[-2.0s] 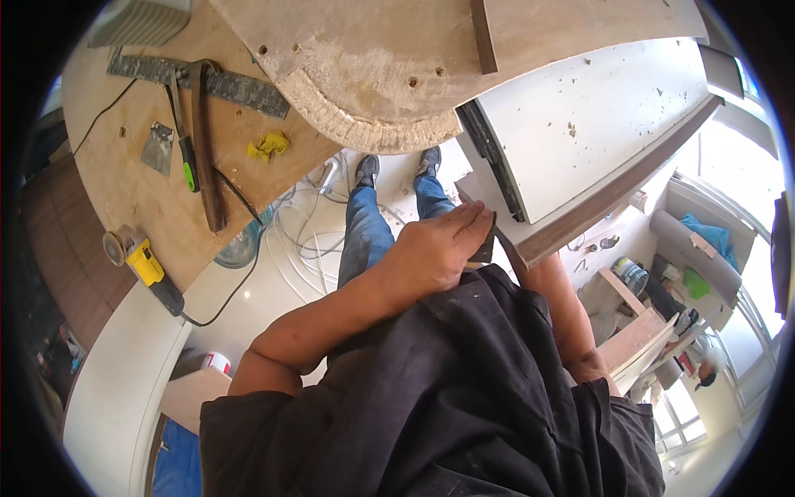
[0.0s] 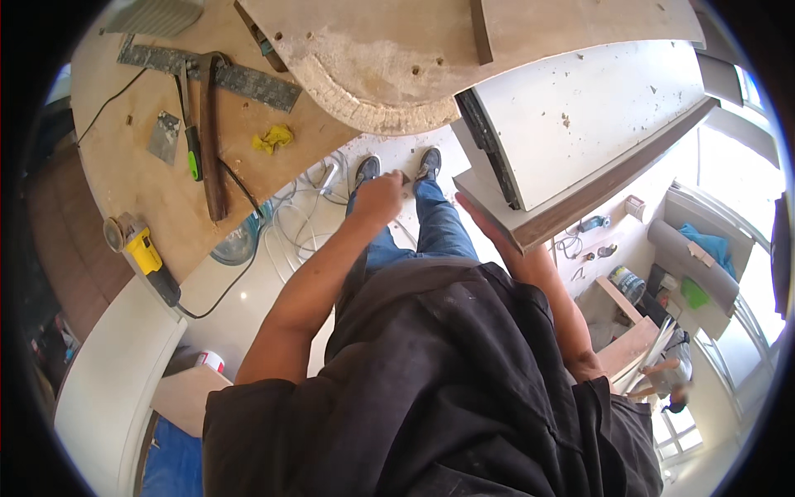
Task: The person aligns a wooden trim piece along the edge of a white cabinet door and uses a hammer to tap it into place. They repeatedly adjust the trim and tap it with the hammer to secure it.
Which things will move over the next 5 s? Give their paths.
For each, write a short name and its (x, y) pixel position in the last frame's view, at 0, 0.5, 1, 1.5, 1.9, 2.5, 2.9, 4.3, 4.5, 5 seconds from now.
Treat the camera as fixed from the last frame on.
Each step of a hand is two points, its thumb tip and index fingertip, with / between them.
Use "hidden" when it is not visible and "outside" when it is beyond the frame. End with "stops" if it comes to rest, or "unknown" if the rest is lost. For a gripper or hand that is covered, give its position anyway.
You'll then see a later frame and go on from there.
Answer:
metal file with green and black handle: (190, 123) (190, 123) (190, 123) (190, 123) (187, 120) (186, 171) (384, 226) (444, 201) (435, 205) (432, 206)
dark folded sandpaper: (402, 180) (363, 193) (356, 200) (213, 133) (254, 72) stops
left hand: (396, 192)/(397, 184) (354, 204)/(355, 197) (347, 213)/(352, 204) (242, 133)/(214, 113) (191, 122)/(179, 129) (203, 165)/(203, 161) (386, 239)/(382, 193) (453, 200)/(465, 181) (436, 211)/(448, 195) (434, 210)/(445, 194)
right hand: (500, 173)/(475, 167) (434, 248)/(438, 212) (462, 219)/(458, 186) (471, 194)/(450, 196) (467, 173)/(452, 168) (468, 170)/(444, 163) (472, 182)/(454, 173) (462, 176)/(457, 174) (470, 184)/(465, 183) (473, 196)/(469, 193)

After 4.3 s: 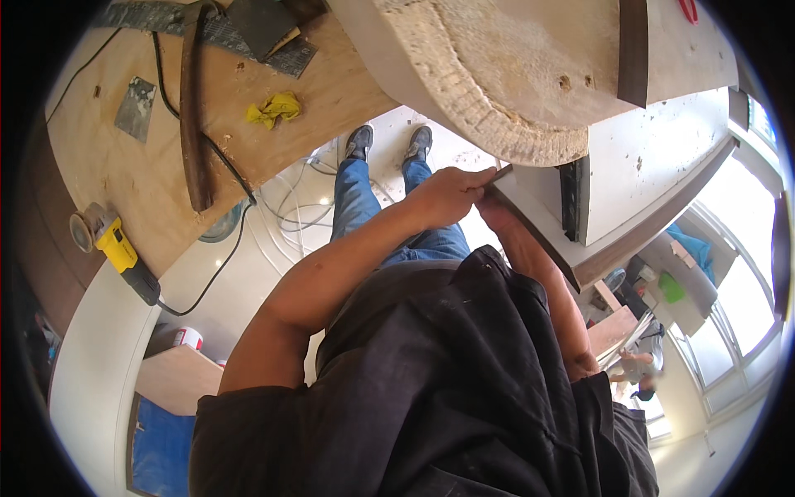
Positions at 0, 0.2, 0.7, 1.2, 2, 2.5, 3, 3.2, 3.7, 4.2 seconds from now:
metal file with green and black handle: (465, 191) (454, 194) (452, 196) (461, 228) (455, 239) (447, 234) (458, 217) (466, 226) (462, 220) (467, 219)
left hand: (476, 193)/(489, 173) (457, 203)/(468, 186) (455, 202)/(467, 184) (464, 230)/(480, 201) (463, 249)/(471, 215) (447, 254)/(452, 216) (462, 231)/(471, 200) (466, 238)/(480, 203) (463, 236)/(470, 206) (467, 239)/(477, 208)
right hand: (486, 167)/(479, 163) (493, 177)/(488, 174) (492, 188)/(487, 183) (508, 177)/(498, 175) (482, 186)/(478, 180) (485, 179)/(488, 162) (491, 183)/(488, 160) (520, 180)/(496, 158) (502, 176)/(497, 161) (501, 176)/(493, 161)

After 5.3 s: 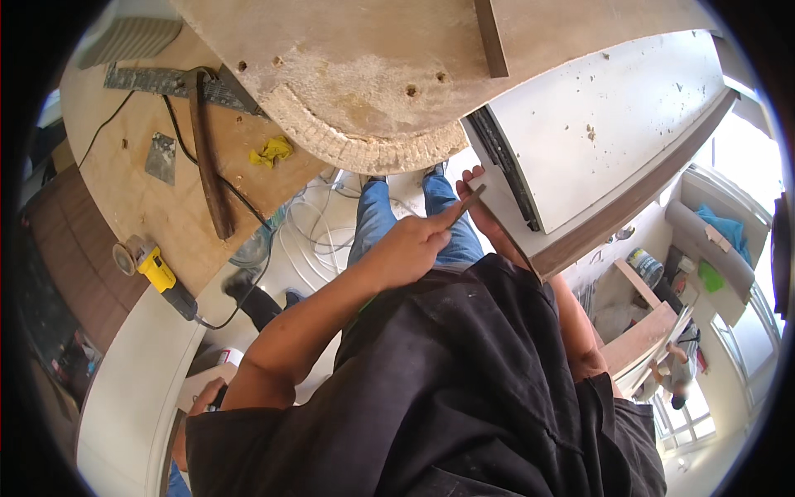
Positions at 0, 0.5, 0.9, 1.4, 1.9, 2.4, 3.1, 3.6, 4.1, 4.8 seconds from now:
metal file with green and black handle: (447, 222) (446, 209) (447, 206) (445, 215) (455, 244) (452, 236) (443, 229) (454, 248) (460, 235) (455, 229)
left hand: (449, 233)/(459, 208) (449, 220)/(461, 192) (450, 214)/(461, 190) (445, 227)/(456, 202) (446, 253)/(463, 214) (446, 251)/(459, 216) (441, 234)/(456, 200) (444, 258)/(461, 221) (455, 255)/(468, 217) (450, 249)/(464, 210)
right hand: (498, 185)/(483, 167) (504, 174)/(480, 163) (514, 169)/(490, 160) (496, 173)/(479, 163) (512, 168)/(482, 159) (511, 169)/(480, 161) (505, 167)/(481, 160) (509, 170)/(487, 157) (507, 171)/(488, 159) (497, 171)/(472, 157)

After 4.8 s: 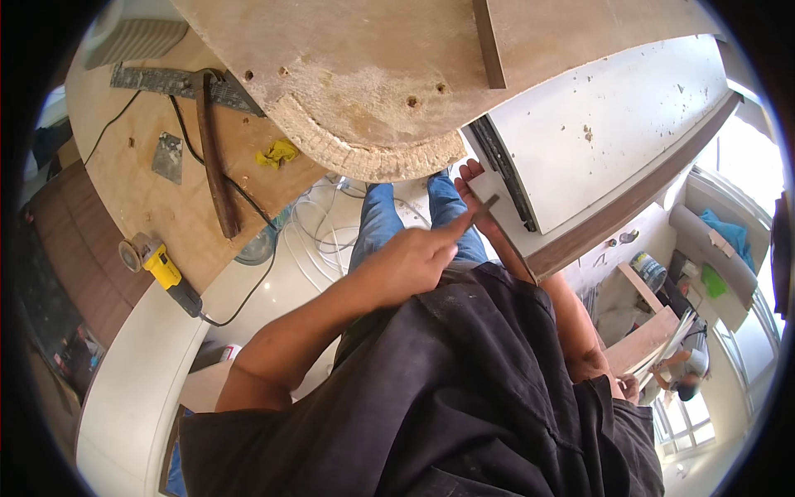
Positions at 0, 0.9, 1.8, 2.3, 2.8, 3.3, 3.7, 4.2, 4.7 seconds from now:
metal file with green and black handle: (457, 231) (447, 210) (218, 138) (207, 120) stops
left hand: (452, 251)/(466, 213) (446, 219)/(458, 193) (224, 128)/(215, 123) (443, 213)/(465, 170) (469, 291)/(516, 233) (438, 224)/(450, 174) (447, 217)/(476, 175) (476, 280)/(524, 229) (452, 230)/(476, 177)
right hand: (499, 174)/(475, 160) (474, 183)/(470, 164) (498, 206)/(488, 187) (488, 214)/(491, 198) (489, 214)/(491, 203) (488, 210)/(492, 195) (489, 211)/(493, 199) (491, 214)/(490, 207) (485, 203)/(489, 189)

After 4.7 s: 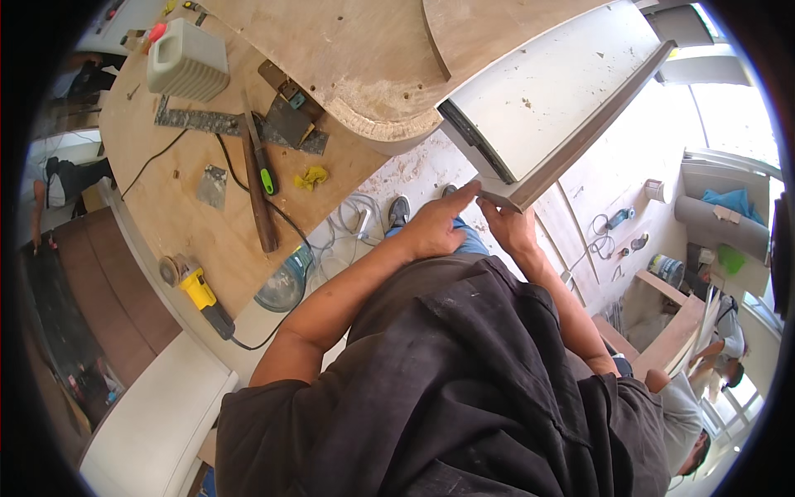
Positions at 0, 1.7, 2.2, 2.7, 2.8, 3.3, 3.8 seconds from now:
dark folded sandpaper: (287, 122) (441, 229) (482, 197) (469, 194) (492, 202) (465, 191) (467, 188)
left hand: (459, 227)/(469, 179) (442, 241)/(449, 218) (470, 220)/(489, 183) (466, 214)/(482, 182) (475, 218)/(494, 184) (460, 215)/(477, 185) (468, 219)/(485, 189)
right hand: (482, 200)/(483, 191) (459, 227)/(459, 230) (489, 208)/(487, 196) stops

